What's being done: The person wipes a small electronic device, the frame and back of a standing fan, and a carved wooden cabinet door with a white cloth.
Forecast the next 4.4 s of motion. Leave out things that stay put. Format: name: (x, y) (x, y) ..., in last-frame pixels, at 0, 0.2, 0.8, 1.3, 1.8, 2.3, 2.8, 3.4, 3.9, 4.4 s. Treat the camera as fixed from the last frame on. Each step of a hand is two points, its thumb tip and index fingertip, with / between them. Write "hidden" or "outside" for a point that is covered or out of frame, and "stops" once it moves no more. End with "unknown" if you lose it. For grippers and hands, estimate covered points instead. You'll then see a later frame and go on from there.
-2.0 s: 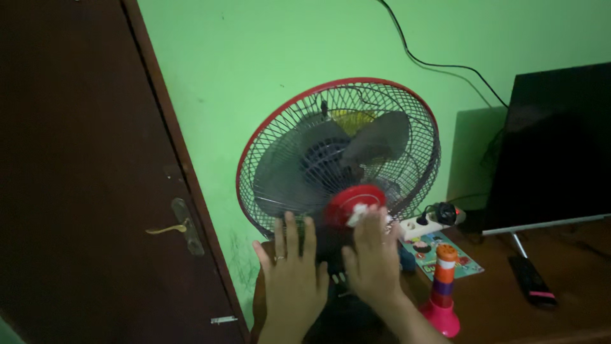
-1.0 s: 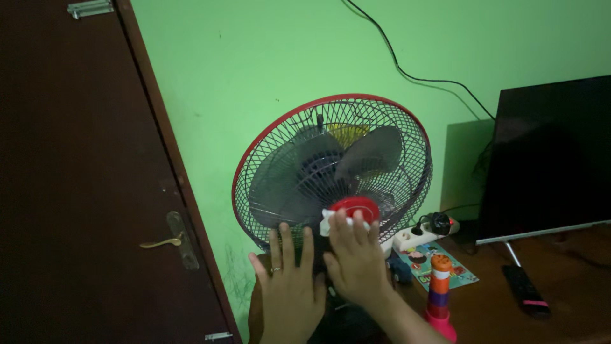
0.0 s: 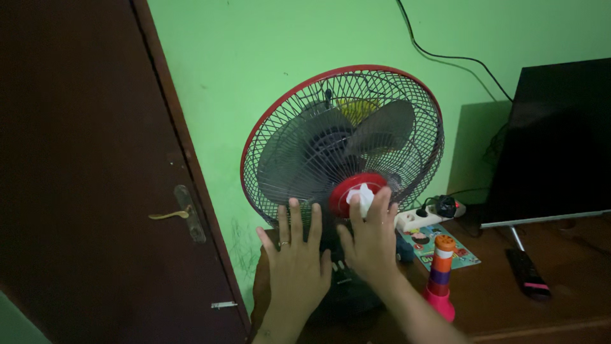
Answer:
small white cloth: (362, 200) (364, 200) (373, 184) (361, 194) (361, 192) (348, 199) (352, 215) (349, 213) (354, 205) (366, 190)
right hand: (342, 226)/(356, 193) (341, 232)/(362, 198) (350, 218)/(371, 182) (342, 228)/(358, 192) (340, 228)/(357, 193) (330, 233)/(341, 198) (338, 240)/(344, 211) (333, 245)/(347, 212) (337, 239)/(353, 203) (344, 227)/(364, 191)

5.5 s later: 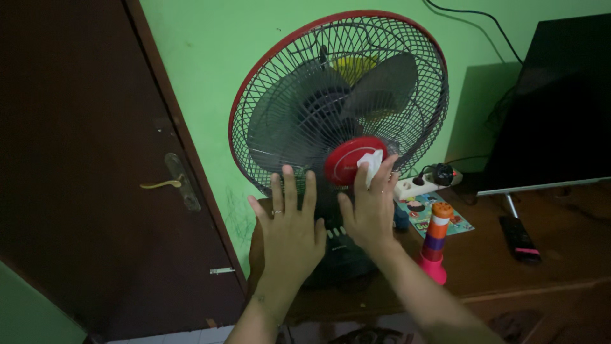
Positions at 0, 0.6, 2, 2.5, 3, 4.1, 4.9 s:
small white cloth: (371, 164) (376, 159) (360, 155) (352, 166) (362, 155) (348, 173) (346, 177)
right hand: (342, 195)/(365, 161) (345, 193)/(372, 156) (342, 195)/(364, 156) (334, 202)/(352, 163) (339, 193)/(359, 157) (335, 208)/(345, 173) (332, 213)/(344, 176)

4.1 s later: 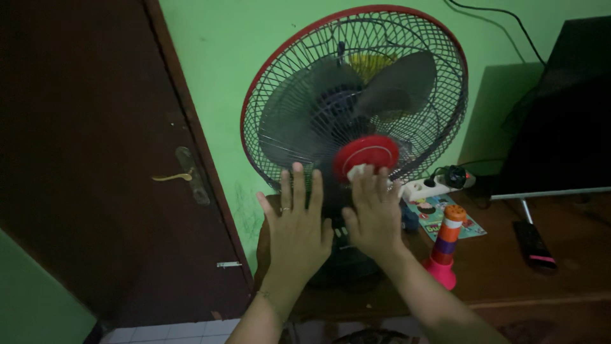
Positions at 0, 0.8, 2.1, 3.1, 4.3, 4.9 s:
small white cloth: (359, 173) (357, 177) (360, 187) (341, 252) hidden (348, 240)
left hand: (328, 222)/(314, 173) (327, 224)/(313, 175) (325, 226)/(319, 177) (322, 294)/(311, 249) (326, 290)/(318, 257) (324, 289)/(317, 256)
right hand: (344, 209)/(356, 173) (342, 213)/(354, 176) (346, 220)/(359, 186) (335, 284)/(339, 250) (337, 264)/(349, 238) (332, 273)/(343, 244)

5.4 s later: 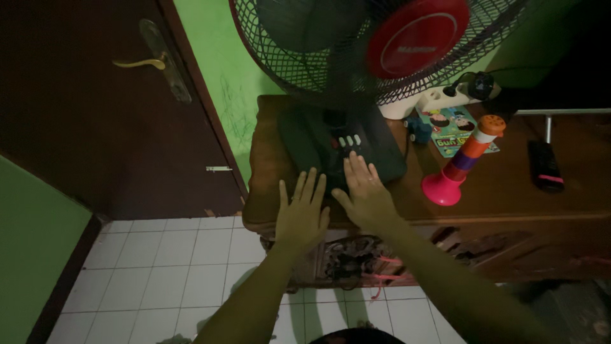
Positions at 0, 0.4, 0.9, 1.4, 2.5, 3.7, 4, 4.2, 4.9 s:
small white cloth: hidden hidden hidden hidden (362, 164) (363, 180) (366, 186) (370, 192) (391, 280)
left hand: (326, 209)/(321, 175) (326, 210)/(321, 176) (325, 209)/(319, 175) (326, 208)/(321, 175) (332, 203)/(320, 174) (335, 217)/(317, 187) (343, 227)/(323, 196) (352, 235)/(332, 202) (355, 311)/(340, 274)
right hand: (336, 190)/(349, 160) (329, 188)/(346, 157) (334, 192)/(347, 160) (335, 186)/(348, 154) (345, 189)/(360, 158) (367, 182)/(359, 154) (373, 192)/(364, 160) (379, 197)/(365, 165) (397, 310)/(383, 282)

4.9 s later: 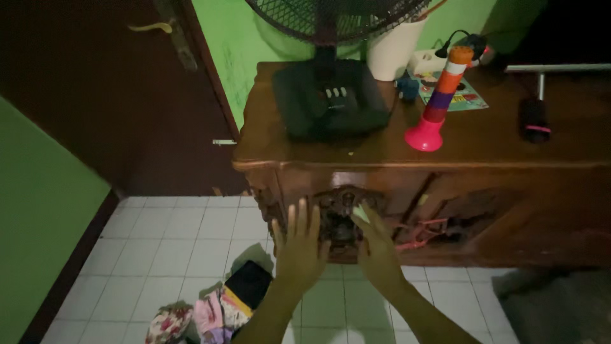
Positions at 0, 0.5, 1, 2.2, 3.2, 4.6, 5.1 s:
small white cloth: (361, 214) (370, 230) (361, 231) (344, 246) (344, 239) (339, 234) (337, 233)
left hand: (326, 243)/(313, 207) (343, 253)/(325, 222) (342, 247)/(337, 236) (337, 250)/(337, 247) (333, 248)/(335, 248) stops
right hand: (366, 242)/(352, 214) (375, 257)/(363, 230) (362, 253)/(358, 231) (349, 242)/(343, 238) stops

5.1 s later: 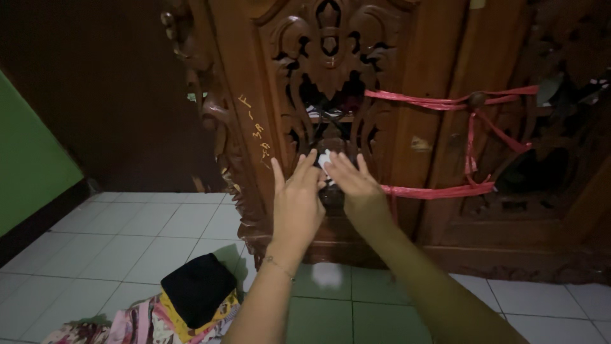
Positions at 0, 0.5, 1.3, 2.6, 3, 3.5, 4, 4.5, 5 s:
small white cloth: (326, 162) (329, 164) (313, 164) (330, 174) (345, 176) (341, 177) (346, 164) (337, 160) (336, 166)
left hand: (312, 188)/(319, 178) (320, 185)/(324, 184) (317, 181)/(303, 172) (320, 179)/(324, 181) (328, 178)/(326, 182) (323, 176)/(320, 182) (321, 173)/(321, 180) (332, 175)/(328, 144) (330, 158)/(334, 145)
right hand: (351, 182)/(331, 161) (353, 180)/(335, 158) (337, 177)/(315, 162) (356, 192)/(323, 177) (370, 190)/(339, 178) (370, 191)/(338, 181) (370, 185)/(342, 174) (351, 169)/(332, 147) (337, 173)/(335, 135)

